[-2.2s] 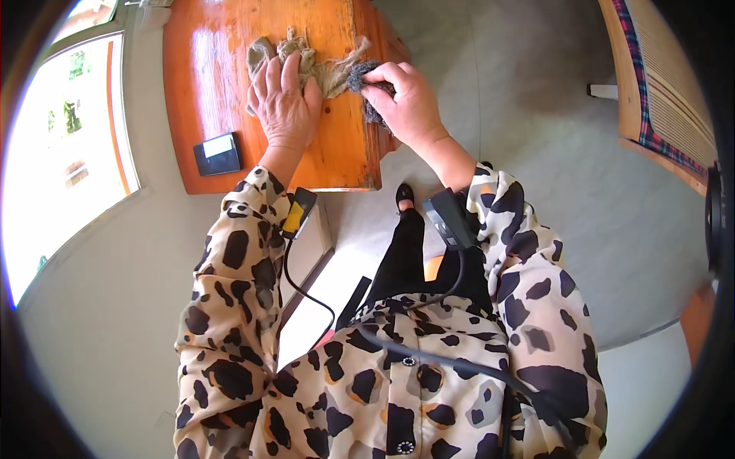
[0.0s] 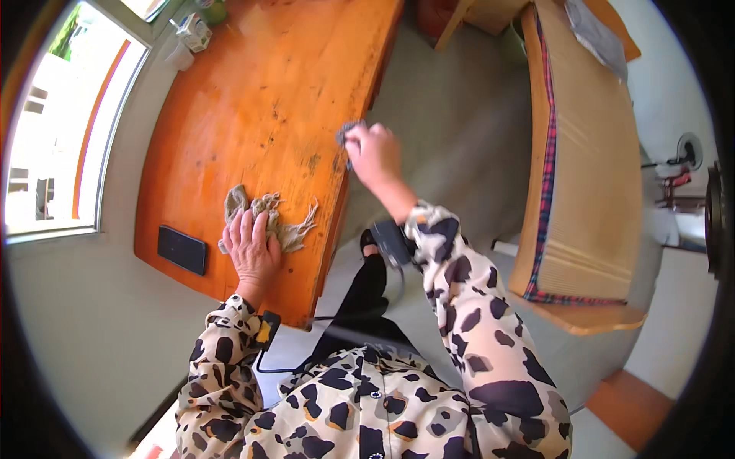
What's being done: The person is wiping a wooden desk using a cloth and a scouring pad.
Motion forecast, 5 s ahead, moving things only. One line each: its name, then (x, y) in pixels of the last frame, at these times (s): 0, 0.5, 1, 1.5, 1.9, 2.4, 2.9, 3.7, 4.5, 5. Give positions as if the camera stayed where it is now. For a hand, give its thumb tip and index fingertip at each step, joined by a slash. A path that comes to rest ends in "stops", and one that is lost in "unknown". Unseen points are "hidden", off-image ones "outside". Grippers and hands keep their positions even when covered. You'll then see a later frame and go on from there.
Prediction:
beige frayed cloth: (260, 217) (260, 224) (307, 83) (322, 45) (324, 42) (326, 41) (321, 40) outside stops
gray steel wool scouring pad: (349, 134) (361, 103) (367, 61) (389, 16) outside (386, 7) (394, 27) outside outside outside
left hand: (267, 236)/(262, 214) (275, 243)/(267, 218) (329, 87)/(315, 73) (336, 47)/(322, 37) (345, 47)/(330, 36) (348, 44)/(333, 33) (340, 44)/(326, 32) outside stops
right hand: (348, 141)/(350, 141) (361, 110)/(364, 111) (372, 60)/(374, 64) (394, 18)/(396, 22) outside/(405, 0) (388, 11)/(390, 13) (396, 30)/(399, 29) outside outside outside

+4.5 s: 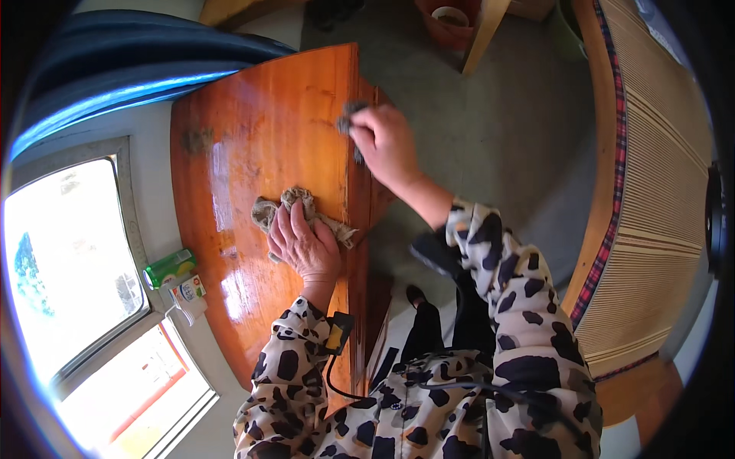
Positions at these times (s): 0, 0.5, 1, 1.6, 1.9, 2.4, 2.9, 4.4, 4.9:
gray steel wool scouring pad: (351, 117) (346, 96) (366, 201) (386, 135) (382, 126) (394, 128) (384, 91) (375, 202) (353, 221)
left hand: (317, 221)/(297, 202) (318, 220)/(297, 201) (314, 220)/(294, 201) (318, 222)/(296, 202) (316, 222)/(295, 201) (313, 222)/(291, 201) (312, 221)/(291, 200) (309, 222)/(289, 201) (303, 222)/(282, 201)
right hand: (354, 120)/(356, 117) (353, 97)/(355, 98) (376, 204)/(375, 193) (391, 126)/(387, 116) (389, 134)/(382, 122) (394, 130)/(394, 118) (385, 96)/(382, 88) (384, 187)/(383, 184) (357, 224)/(358, 213)

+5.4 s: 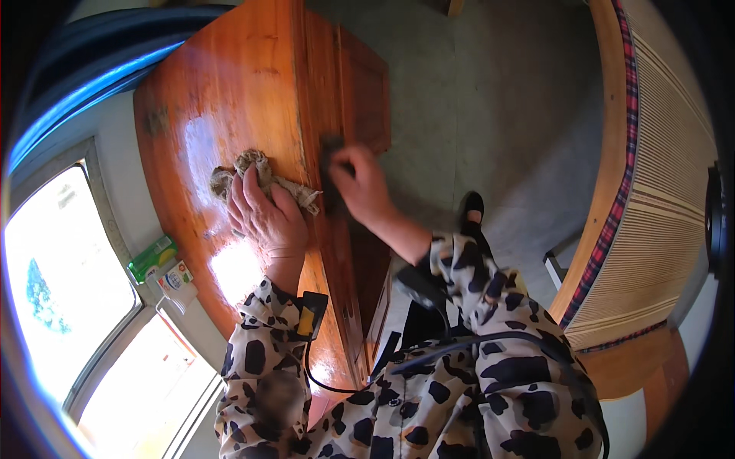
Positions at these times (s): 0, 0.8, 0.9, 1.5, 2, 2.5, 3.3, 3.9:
beige frayed cloth: (255, 178) (252, 181) (249, 181) (248, 183) (251, 184) (247, 185) (288, 300) (308, 338)
gray steel wool scouring pad: (331, 156) (326, 173) (334, 194) (300, 162) (299, 115) (303, 129) (322, 219) (343, 295)
left hand: (276, 185)/(251, 164) (270, 186)/(244, 167) (273, 186)/(247, 167) (275, 186)/(249, 168) (284, 187)/(259, 167) (285, 182)/(257, 164) (316, 303)/(296, 292) (329, 342)/(310, 337)
right hand: (334, 152)/(335, 145) (325, 179)/(327, 173) (338, 205)/(339, 199) (303, 166)/(305, 165) (304, 114)/(311, 115) (305, 125)/(310, 125) (324, 221)/(323, 218) (342, 296)/(343, 294)

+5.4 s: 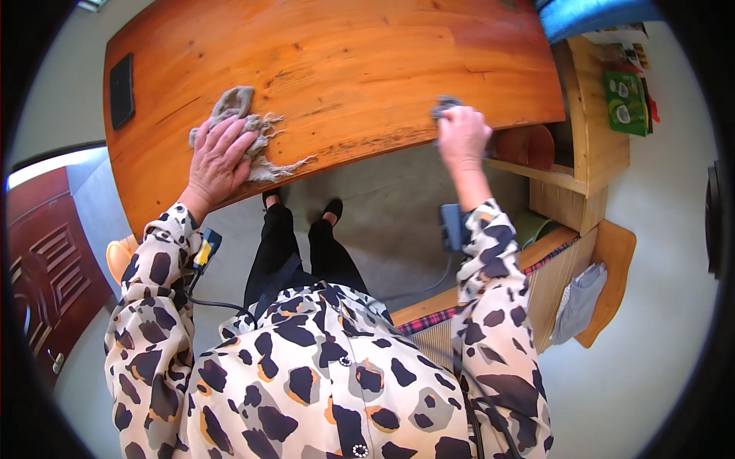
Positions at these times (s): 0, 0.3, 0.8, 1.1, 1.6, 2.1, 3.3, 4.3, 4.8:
beige frayed cloth: (242, 130) (240, 129) (192, 161) (180, 166) (180, 167) (176, 167) (147, 214) (174, 197) (187, 178)
gray steel wool scouring pad: (447, 111) (326, 150) (283, 166) (370, 133) (327, 145) (363, 131) (236, 174) (185, 108) outside
left hand: (244, 159)/(253, 132) (248, 156)/(255, 130) (203, 183)/(203, 159) (191, 188)/(187, 164) (193, 189)/(188, 165) (180, 188)/(178, 165) (138, 220)/(131, 209) (165, 198)/(163, 181) (193, 192)/(185, 171)
right hand: (436, 119)/(438, 117) (331, 159)/(333, 159) (290, 177)/(294, 177) (359, 143)/(363, 143) (320, 152)/(325, 152) (358, 140)/(362, 141) (238, 186)/(236, 184) (165, 80)/(162, 82) unknown

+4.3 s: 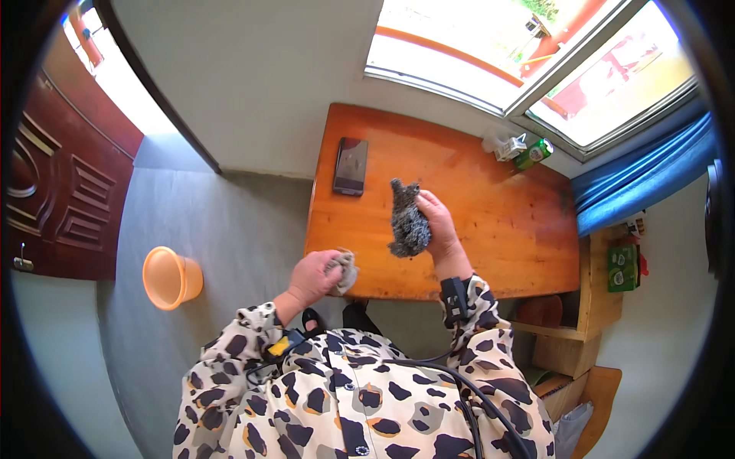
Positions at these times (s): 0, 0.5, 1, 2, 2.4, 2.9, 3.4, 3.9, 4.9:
beige frayed cloth: (342, 272) (355, 263) (354, 269) (425, 296) (474, 284) (522, 264) (505, 271) (516, 270) (537, 283)
gray steel wool scouring pad: (408, 220) (417, 75) (380, 53) (383, 46) stops
left hand: (335, 268)/(334, 254) (354, 276)/(358, 258) (357, 280)/(361, 264) (429, 287)/(435, 284) (460, 240)/(462, 233) (465, 257)/(472, 239) (460, 262)/(468, 242) (500, 255)/(507, 241) (525, 258)/(534, 241)
right hand: (415, 194)/(407, 192) (413, 52)/(413, 53) (382, 64)/(382, 63) (430, 296)/(423, 283) (459, 293)/(469, 280) (511, 270)/(516, 262) (499, 281)/(502, 274) (509, 281)/(512, 272) (531, 283)/(543, 284)

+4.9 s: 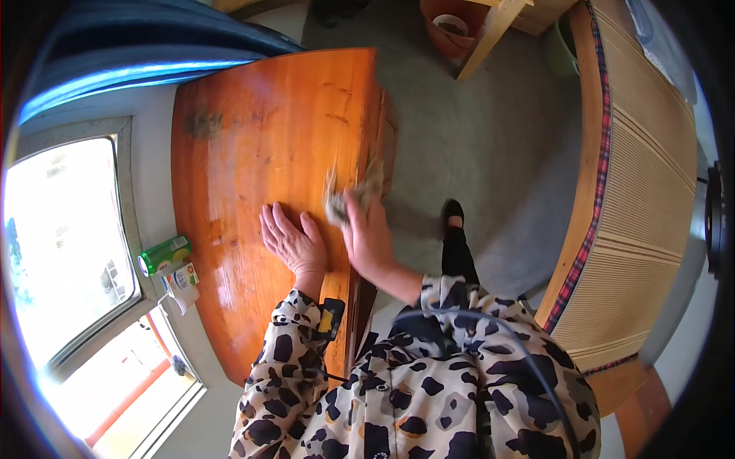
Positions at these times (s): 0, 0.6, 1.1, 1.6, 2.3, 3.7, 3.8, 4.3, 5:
beige frayed cloth: (349, 197) (383, 36) (384, 170) (384, 118) (368, 220) (366, 229) (365, 288) (365, 231) (359, 272)
right hand: (347, 217)/(351, 184) (385, 48)/(394, 35) (378, 184)/(379, 178) (375, 151)/(376, 135) (362, 232)/(365, 209) (360, 254)/(359, 247) (358, 300)/(359, 283) (356, 259)/(354, 245) (352, 274)/(360, 249)

